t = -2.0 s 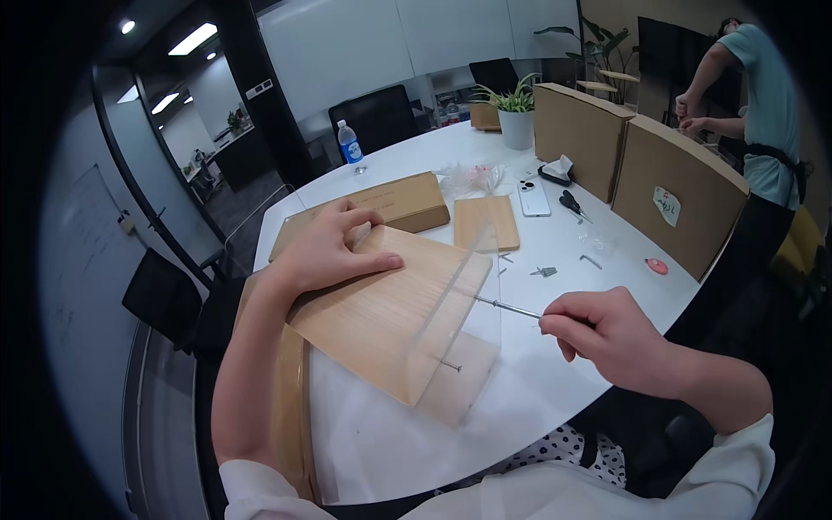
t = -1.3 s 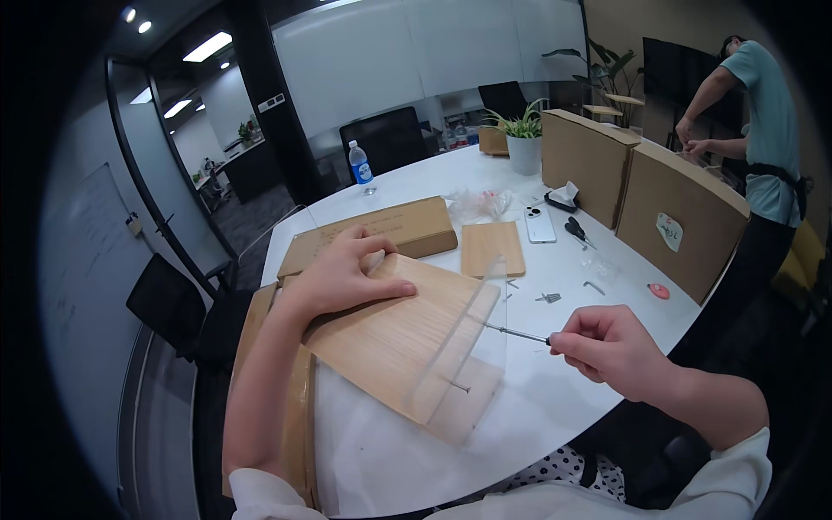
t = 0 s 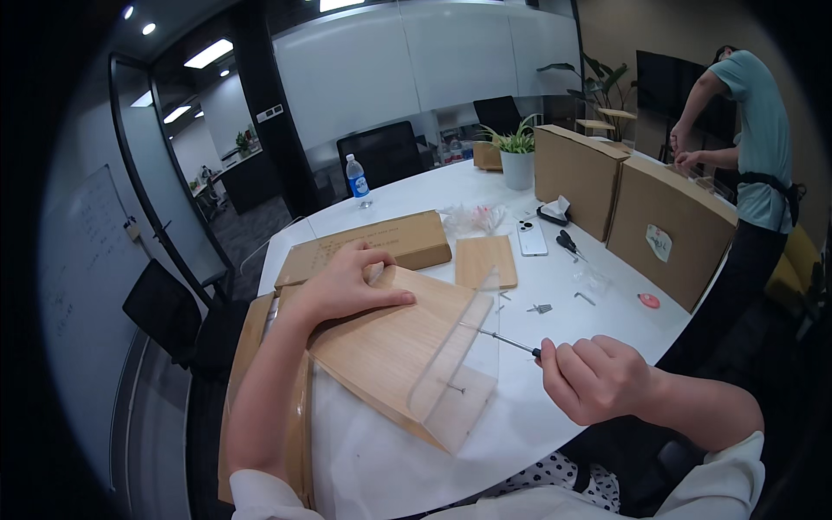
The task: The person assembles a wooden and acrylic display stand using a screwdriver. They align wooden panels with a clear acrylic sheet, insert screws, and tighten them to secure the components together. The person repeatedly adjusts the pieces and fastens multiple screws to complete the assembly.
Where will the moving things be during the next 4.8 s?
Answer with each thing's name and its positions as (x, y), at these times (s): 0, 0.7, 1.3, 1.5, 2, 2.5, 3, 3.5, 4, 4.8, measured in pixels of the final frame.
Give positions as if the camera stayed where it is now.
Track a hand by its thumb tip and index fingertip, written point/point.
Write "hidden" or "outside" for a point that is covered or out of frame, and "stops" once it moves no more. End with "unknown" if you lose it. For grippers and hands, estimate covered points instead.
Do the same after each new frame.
right hand: (555, 354)/(550, 349) (558, 357)/(558, 350) (544, 345)/(552, 358) (550, 354)/(556, 352) (543, 345)/(550, 355) (553, 357)/(556, 348) (540, 351)/(548, 373) (569, 354)/(560, 355) (530, 353)/(537, 380) (530, 349)/(539, 366)

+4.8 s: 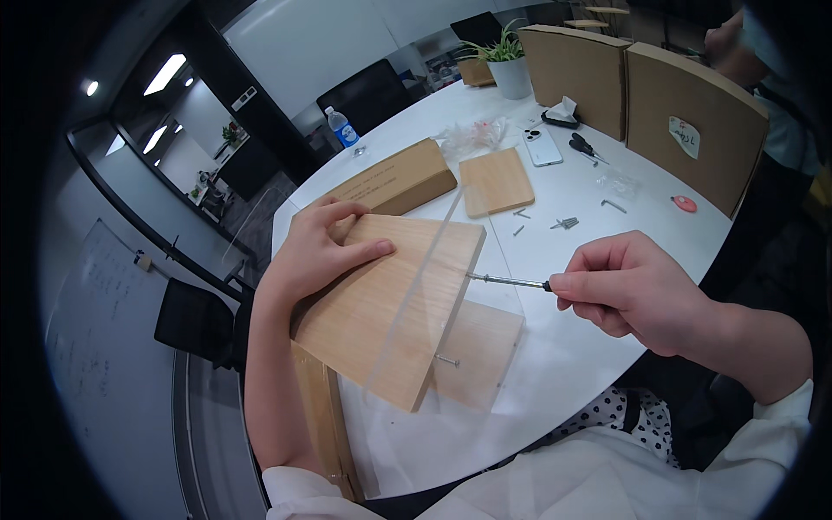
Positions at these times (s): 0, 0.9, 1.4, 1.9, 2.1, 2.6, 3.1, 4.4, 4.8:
right hand: (552, 283)/(567, 304) (557, 287)/(566, 296) (589, 285)/(584, 287) (553, 290)/(580, 301) (569, 289)/(583, 284) (582, 298)/(582, 299) (579, 290)/(587, 274) (570, 277)/(572, 298) (593, 286)/(598, 281)

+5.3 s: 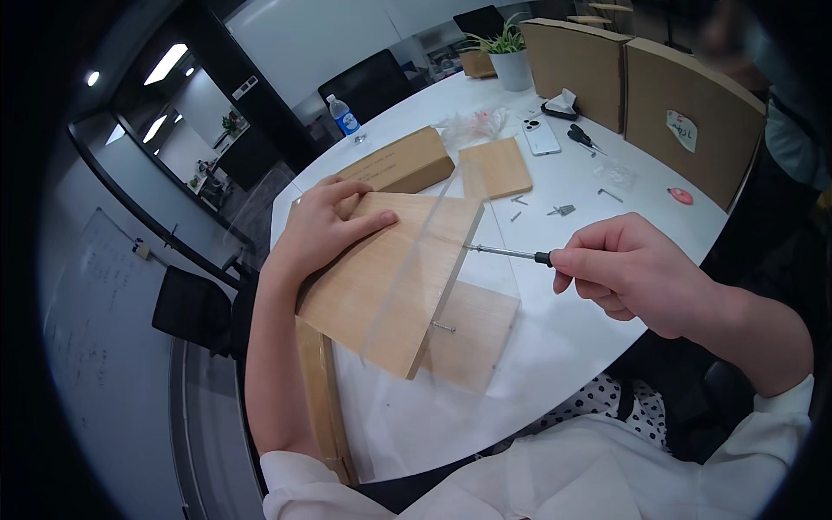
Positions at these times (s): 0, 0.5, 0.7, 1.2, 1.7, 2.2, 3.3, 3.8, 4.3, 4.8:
right hand: (555, 262)/(565, 298) (593, 260)/(587, 250) (561, 257)/(566, 283) (586, 263)/(581, 262) (555, 263)/(570, 273) (549, 260)/(564, 262) (547, 260)/(558, 281) (576, 261)/(571, 254) (549, 258)/(562, 272) (565, 267)/(570, 272)

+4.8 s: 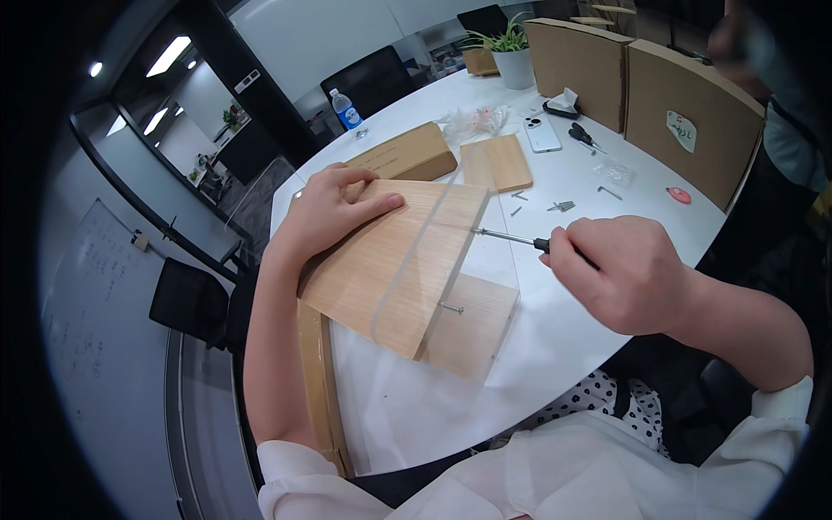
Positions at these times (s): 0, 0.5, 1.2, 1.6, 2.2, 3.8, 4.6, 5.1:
right hand: (565, 256)/(570, 260) (562, 255)/(570, 246) (545, 245)/(558, 261) (566, 247)/(561, 248) (556, 259)/(565, 247) (544, 237)/(559, 253) (544, 247)/(559, 252) (551, 260)/(563, 246)

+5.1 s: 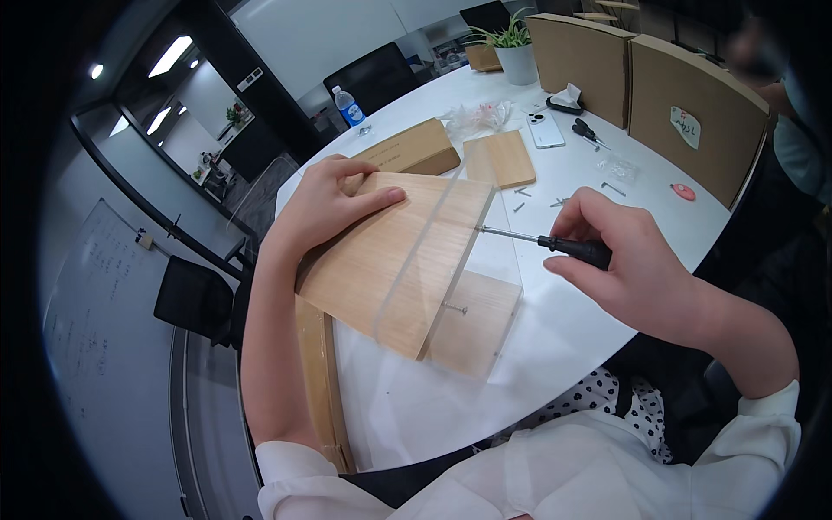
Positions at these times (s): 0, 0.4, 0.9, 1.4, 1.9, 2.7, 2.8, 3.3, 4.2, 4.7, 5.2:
right hand: (550, 256)/(561, 242) (561, 256)/(564, 257) (542, 242)/(552, 254) (554, 255)/(557, 246) (547, 242)/(557, 247) (540, 233)/(555, 268) (543, 233)/(557, 270) (557, 245)/(572, 244) (546, 247)/(564, 260) (549, 265)/(562, 248) (544, 252)/(555, 260)

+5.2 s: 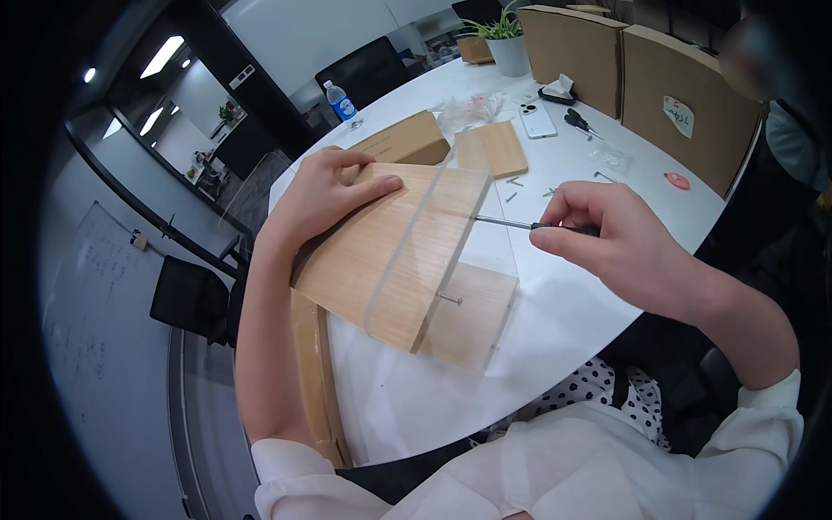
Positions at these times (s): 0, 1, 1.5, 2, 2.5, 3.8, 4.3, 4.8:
black-handled screwdriver: (537, 226) (540, 239) (533, 236) (532, 236) (538, 231) (469, 141) (471, 141) (518, 141)
wood and clear acrylic stand assembly: (393, 250) (390, 266) (386, 265) (382, 259) (384, 257) (393, 253) (389, 254) (399, 256)
left hand: (395, 184)/(366, 171) (383, 182)/(364, 166) (389, 185)/(358, 165) (386, 185)/(354, 164) (384, 178)/(363, 164) (240, 156)/(244, 142) (471, 344)/(359, 303) (460, 320)/(399, 297)
right hand: (535, 237)/(547, 246) (561, 261)/(568, 231) (539, 234)/(550, 275) (561, 258)/(564, 229) (549, 240)/(566, 245) (445, 175)/(461, 179) (447, 174)/(459, 177) (504, 153)/(497, 139)

